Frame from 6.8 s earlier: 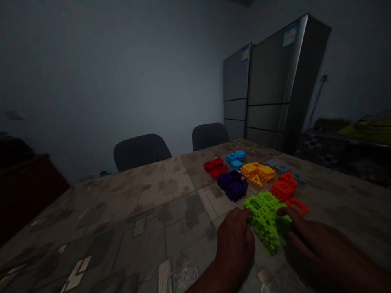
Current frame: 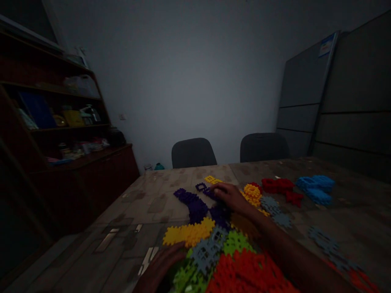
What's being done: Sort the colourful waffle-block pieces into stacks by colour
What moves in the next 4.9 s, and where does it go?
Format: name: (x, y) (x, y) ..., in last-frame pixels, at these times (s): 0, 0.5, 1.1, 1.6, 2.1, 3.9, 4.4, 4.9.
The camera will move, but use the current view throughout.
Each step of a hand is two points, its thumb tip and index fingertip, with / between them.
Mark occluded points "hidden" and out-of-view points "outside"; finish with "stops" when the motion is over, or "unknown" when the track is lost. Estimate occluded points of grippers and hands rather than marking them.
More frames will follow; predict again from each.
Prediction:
green waffle-block pieces: (214, 260) (238, 257) stops
orange waffle-block pieces: (250, 275) (278, 247) stops
yellow waffle-block pieces: (211, 224) (205, 230) (216, 230) (239, 212) (242, 204) stops
purple waffle-block pieces: (202, 208) (203, 205) (206, 215) (207, 233) stops
red waffle-block pieces: (281, 188) (281, 188) (281, 188) (281, 188) (265, 186) (237, 214) stops
light blue waffle-block pieces: (316, 187) (316, 187) (316, 187) (316, 187) (316, 187) (316, 187) (292, 194) (266, 202)
right hand: (210, 192)/(209, 192) (220, 186)/(221, 181) (206, 193)/(206, 194) (250, 190)/(244, 194) (261, 182)/(264, 183) unknown

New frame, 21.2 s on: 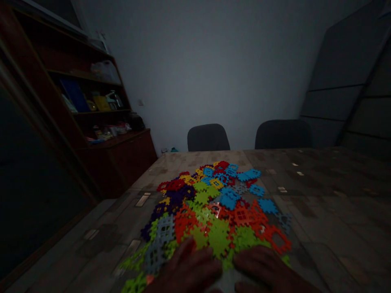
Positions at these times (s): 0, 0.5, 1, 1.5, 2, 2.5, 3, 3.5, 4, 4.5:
green waffle-block pieces: (215, 232) (210, 227) (217, 226) (216, 226) (209, 230) (200, 227) (215, 222) (222, 224) stops
orange waffle-block pieces: (220, 220) (210, 224) (202, 225) (202, 240) (190, 251) (190, 257) (194, 258) (199, 270) (201, 274) (203, 271)
grey waffle-block pieces: (160, 240) (160, 240) (160, 240) (161, 241) (163, 241) (162, 227) (165, 226) (168, 225) stops
single orange waffle-block piece: hidden hidden hidden hidden hidden hidden hidden (262, 268) (272, 280) outside
left hand: outside/(215, 269) outside/(243, 281) (258, 277)/(255, 273) (197, 191)/(205, 188) (164, 228)/(171, 217) (163, 273)/(174, 253) (182, 227)/(190, 223) (182, 246)/(194, 241) (191, 241)/(203, 237) (193, 282)/(203, 288)
right hand: outside/(232, 268) (236, 219)/(226, 211) (285, 241)/(274, 209) (248, 214)/(238, 199) (229, 229)/(220, 205) (220, 231)/(210, 216) (210, 253)/(201, 245) (257, 259)/(247, 243) outside/(260, 254) (265, 287)/(256, 278)

